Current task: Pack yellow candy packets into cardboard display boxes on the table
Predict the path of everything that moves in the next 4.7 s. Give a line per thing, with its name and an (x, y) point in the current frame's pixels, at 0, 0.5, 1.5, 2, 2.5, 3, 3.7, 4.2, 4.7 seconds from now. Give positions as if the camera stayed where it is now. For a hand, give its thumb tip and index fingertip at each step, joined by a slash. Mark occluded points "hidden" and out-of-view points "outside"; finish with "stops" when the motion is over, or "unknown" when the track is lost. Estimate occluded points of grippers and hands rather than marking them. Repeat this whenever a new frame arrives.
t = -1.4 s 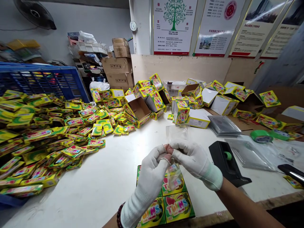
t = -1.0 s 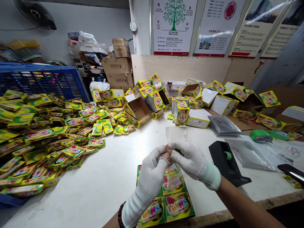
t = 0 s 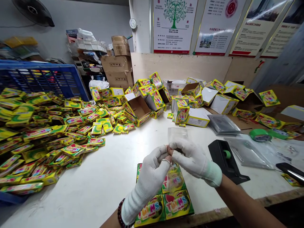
clear plastic cover: (175, 160) (175, 161) (176, 161) (152, 127) (158, 178) (163, 187) (163, 188) (164, 184) (163, 186)
clear plastic cover: (177, 153) (177, 154) (179, 155) (182, 140) (186, 152) stops
left hand: (173, 157)/(176, 145) (169, 154)/(170, 142) (172, 149)/(175, 145) (139, 135)/(138, 131) (132, 189)/(138, 193) (145, 162)/(146, 161) (181, 171)/(181, 164) (180, 171)/(181, 166) (182, 169)/(183, 160)
right hand: (173, 153)/(171, 156) (168, 144)/(168, 151) (171, 145)/(170, 150) (200, 134)/(199, 134) (171, 158)/(168, 149) (176, 159)/(172, 158) (180, 165)/(175, 164) (173, 192)/(172, 167) (258, 163)/(247, 163)

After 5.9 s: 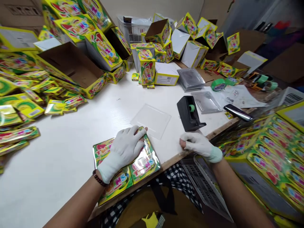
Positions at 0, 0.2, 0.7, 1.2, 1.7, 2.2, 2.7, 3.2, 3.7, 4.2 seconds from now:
yellow-green candy display box: (126, 164) (126, 164) (126, 164) (127, 163) (128, 139) (125, 138) (126, 137) (129, 138) (128, 139) (124, 137)
clear plastic cover: (126, 163) (126, 163) (126, 163) (125, 162) (127, 138) (124, 137) (125, 136) (127, 138) (126, 139) (123, 136)
left hand: (143, 139)/(147, 130) (144, 140)/(147, 131) (147, 145)/(147, 131) (134, 155)/(137, 140) (125, 169)/(132, 160) (117, 169)/(124, 167) (119, 167)/(122, 167) (117, 171)/(121, 172) (125, 172)/(129, 164) (115, 158)/(113, 156)
right hand: (181, 144)/(183, 146) (156, 148)/(159, 147) (148, 148)/(152, 148) (147, 182)/(135, 171) (151, 150)/(137, 146) (203, 115)/(199, 119) (202, 130)/(201, 132) (160, 155)/(160, 157) (131, 165)/(134, 170) (146, 137)/(150, 140)

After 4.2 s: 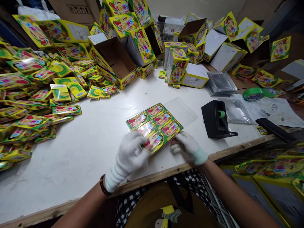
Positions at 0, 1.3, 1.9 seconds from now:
yellow-green candy display box: (154, 127) (163, 123) (162, 122)
clear plastic cover: (154, 125) (165, 121) (165, 121)
left hand: (148, 143)/(147, 141) (155, 148)/(158, 148) (156, 148)/(160, 148)
right hand: (176, 131)/(176, 135) (240, 122)/(229, 126) (230, 138)/(227, 141)

